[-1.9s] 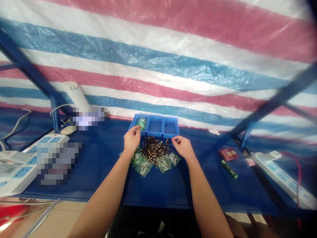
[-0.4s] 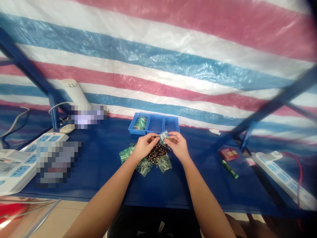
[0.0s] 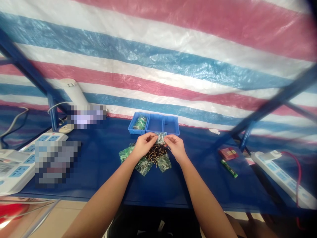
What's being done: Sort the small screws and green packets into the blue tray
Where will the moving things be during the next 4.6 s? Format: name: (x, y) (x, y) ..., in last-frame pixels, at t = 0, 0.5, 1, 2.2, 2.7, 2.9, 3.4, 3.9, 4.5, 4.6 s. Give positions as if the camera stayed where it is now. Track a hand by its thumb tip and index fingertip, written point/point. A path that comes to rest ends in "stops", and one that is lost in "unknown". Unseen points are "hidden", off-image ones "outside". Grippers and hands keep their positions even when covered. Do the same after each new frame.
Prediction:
small green plastic packet: (161, 138) (160, 137) (161, 138) (161, 137) (162, 141) (161, 136) (161, 137) (135, 120) (141, 122) (141, 122)
left hand: (157, 138)/(157, 138) (157, 137)/(157, 137) (157, 138)/(157, 136) (157, 139)/(157, 138) (159, 141)/(159, 140) (157, 138)/(156, 137) (158, 139)/(158, 137) (138, 128)/(133, 121) (140, 129)/(141, 129) (141, 130)/(142, 129)
right hand: (164, 138)/(164, 138) (165, 138)/(165, 138) (165, 139)/(165, 138) (166, 138)/(166, 137) (166, 138)/(167, 134) (165, 138)/(166, 134) (166, 139)/(165, 136) (168, 137)/(165, 136) (172, 140)/(168, 139) (173, 139)/(171, 139)

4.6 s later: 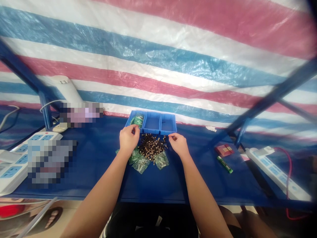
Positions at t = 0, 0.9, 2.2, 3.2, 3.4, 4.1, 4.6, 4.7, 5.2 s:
small green plastic packet: (161, 160) (159, 150) (158, 137) (159, 140) (160, 141) (158, 136) (158, 137) stops
left hand: (138, 128)/(139, 127) (144, 130)/(145, 130) (155, 136)/(153, 138) (156, 137)/(155, 129) (157, 139)/(157, 137) (153, 135)/(153, 132) (155, 137)/(154, 136) (154, 136)/(153, 135) (156, 138)/(155, 130)
right hand: (170, 137)/(168, 137) (163, 147)/(165, 144) (162, 137)/(162, 138) (163, 137)/(164, 135) (162, 137)/(164, 134) (162, 137)/(162, 135) (162, 137)/(163, 131) (162, 137)/(162, 133) (162, 137)/(161, 136)

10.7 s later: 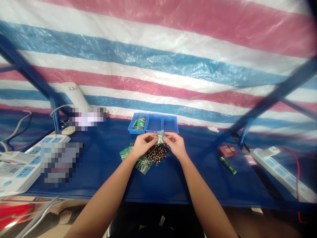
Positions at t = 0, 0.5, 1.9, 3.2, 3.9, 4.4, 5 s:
small green plastic packet: (161, 138) (160, 138) (159, 136) (139, 123) stops
left hand: (157, 140)/(157, 135) (157, 139)/(157, 136) (155, 138)/(154, 133) (151, 136)/(153, 134) (156, 140)/(159, 137) stops
right hand: (164, 138)/(164, 134) (164, 138)/(164, 134) (165, 137)/(165, 132) (166, 146)/(164, 142) (166, 142)/(165, 140) (167, 146)/(163, 142) (168, 145)/(165, 140)

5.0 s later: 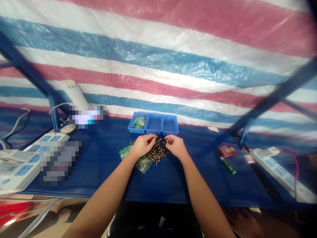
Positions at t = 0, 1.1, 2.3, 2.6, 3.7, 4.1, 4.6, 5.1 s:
small dark screw: (165, 140) (159, 139) (158, 138) (160, 138) (160, 138) (160, 137) stops
right hand: (168, 144)/(165, 139) (161, 141)/(160, 138) (160, 141)/(159, 138) (161, 140)/(160, 137) (161, 140)/(160, 136) (161, 140)/(160, 136) (161, 140)/(160, 136) (164, 138)/(163, 135)

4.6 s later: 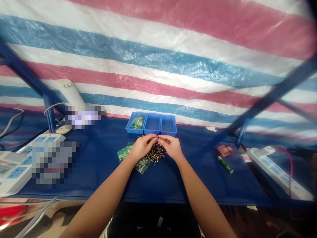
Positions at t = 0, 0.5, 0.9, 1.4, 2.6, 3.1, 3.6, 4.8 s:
small dark screw: (158, 138) (160, 137) (159, 137) (154, 123) stops
left hand: (156, 139)/(158, 139) (157, 140)/(158, 136) (157, 140)/(158, 139) (147, 130)/(146, 129) (157, 142)/(158, 140) (157, 141)/(159, 141) (156, 140)/(157, 139) (156, 138)/(156, 138)

